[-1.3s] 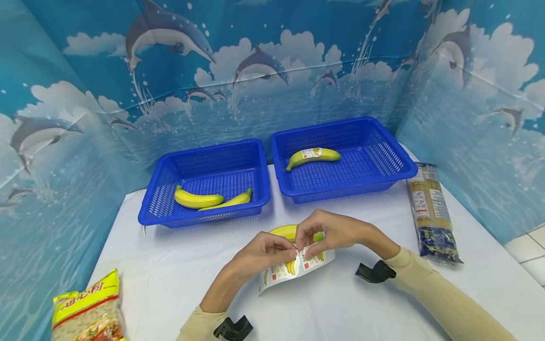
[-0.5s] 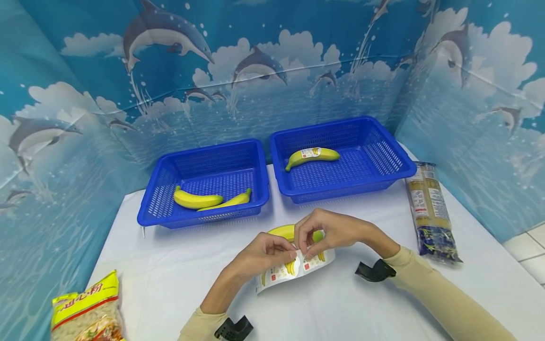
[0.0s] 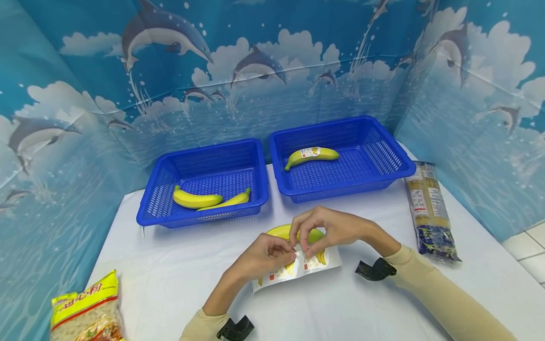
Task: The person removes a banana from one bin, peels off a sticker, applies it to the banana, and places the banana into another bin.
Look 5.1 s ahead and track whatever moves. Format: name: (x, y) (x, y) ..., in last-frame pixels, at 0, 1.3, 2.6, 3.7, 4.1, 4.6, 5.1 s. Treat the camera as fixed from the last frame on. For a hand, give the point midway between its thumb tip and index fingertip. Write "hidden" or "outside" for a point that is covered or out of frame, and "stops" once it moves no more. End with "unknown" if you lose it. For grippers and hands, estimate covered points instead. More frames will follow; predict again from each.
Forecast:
white banana label sticker: (315, 260) (311, 256) (316, 253) (312, 250) (306, 247) (299, 240) (294, 234)
left hand: (304, 258) (304, 262) (305, 264) (304, 252) (299, 247) (293, 241) (291, 237)
right hand: (314, 257) (311, 247) (310, 244) (308, 241) (309, 238) (311, 232) (311, 226)

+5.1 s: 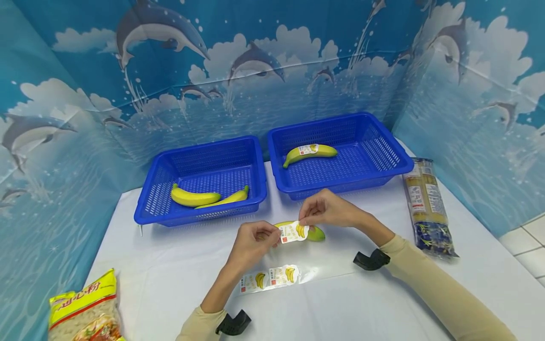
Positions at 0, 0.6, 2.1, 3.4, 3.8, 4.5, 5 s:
right hand: (310, 224) (307, 222) (305, 222) (302, 225) (301, 229) stops

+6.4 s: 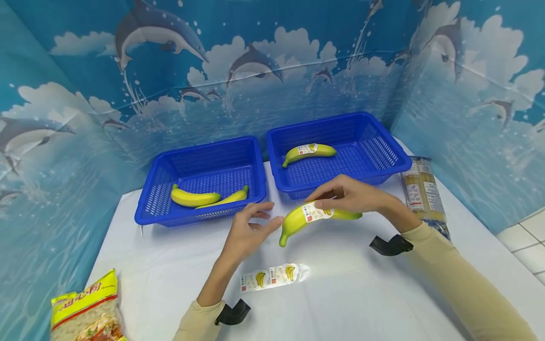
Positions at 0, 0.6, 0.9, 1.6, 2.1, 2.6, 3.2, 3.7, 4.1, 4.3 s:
yellow banana with green tips: (318, 212) (334, 180) (328, 165) (315, 149) (313, 154) (313, 160) stops
white banana label sticker: (318, 211) (334, 178) (329, 163) (316, 147) (314, 153) (314, 158) stops
left hand: (287, 213) (288, 194) (290, 188) (291, 186) (290, 187) (290, 187) (289, 188) (289, 201) (270, 200) (236, 193)
right hand: (319, 206) (335, 172) (331, 156) (320, 143) (320, 149) (320, 153) (321, 154) (322, 149) stops

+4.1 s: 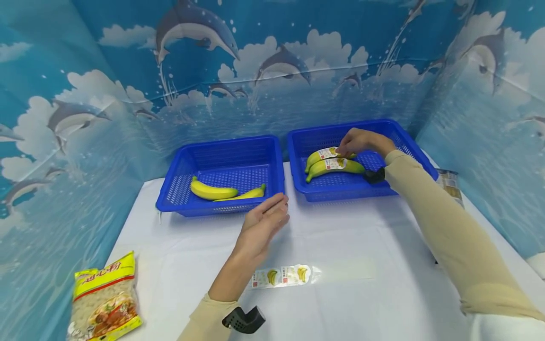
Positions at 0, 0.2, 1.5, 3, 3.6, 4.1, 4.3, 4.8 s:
yellow banana with green stem: (212, 192) (212, 192) (212, 192) (212, 192) (212, 192) (211, 192) (212, 191) (216, 181)
left hand: (292, 200) (260, 190) (161, 199) (168, 203) stops
right hand: (346, 152) (345, 150) (296, 157) (238, 177) (235, 186) (232, 190) (231, 186) (235, 170)

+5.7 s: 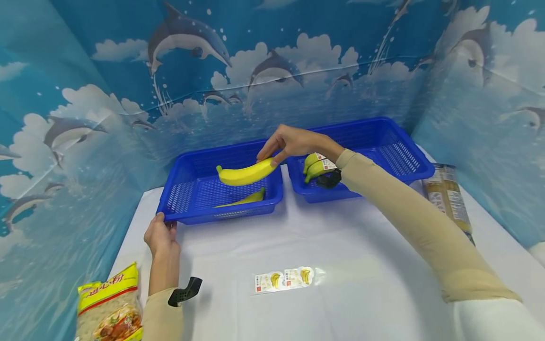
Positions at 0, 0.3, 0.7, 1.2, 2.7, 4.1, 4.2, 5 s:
yellow banana with green stem: (247, 175) (257, 186) (277, 203) (293, 224) (298, 241) (295, 238) stops
left hand: (168, 213) (167, 213) (167, 212) (167, 212) (164, 210) (279, 262) (282, 265) (285, 280)
right hand: (272, 163) (286, 173) (309, 188) (328, 209) (332, 231) (325, 236) (324, 239) (313, 271)

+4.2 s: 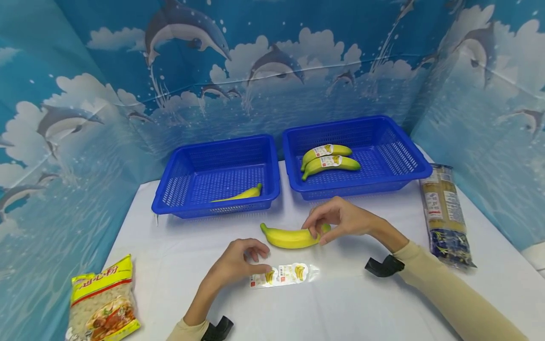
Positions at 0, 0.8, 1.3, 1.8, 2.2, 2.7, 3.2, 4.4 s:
white banana label sticker: (293, 274) (292, 273) (290, 273) (290, 276) (292, 273) (297, 270) (299, 265) (304, 267)
left hand: (278, 262) (280, 277) (280, 277) (281, 279) (282, 275) (289, 270) (293, 266) (294, 268)
right hand: (320, 237) (308, 268) (304, 278) (302, 277) (296, 268) (295, 265) (295, 261) (304, 265)

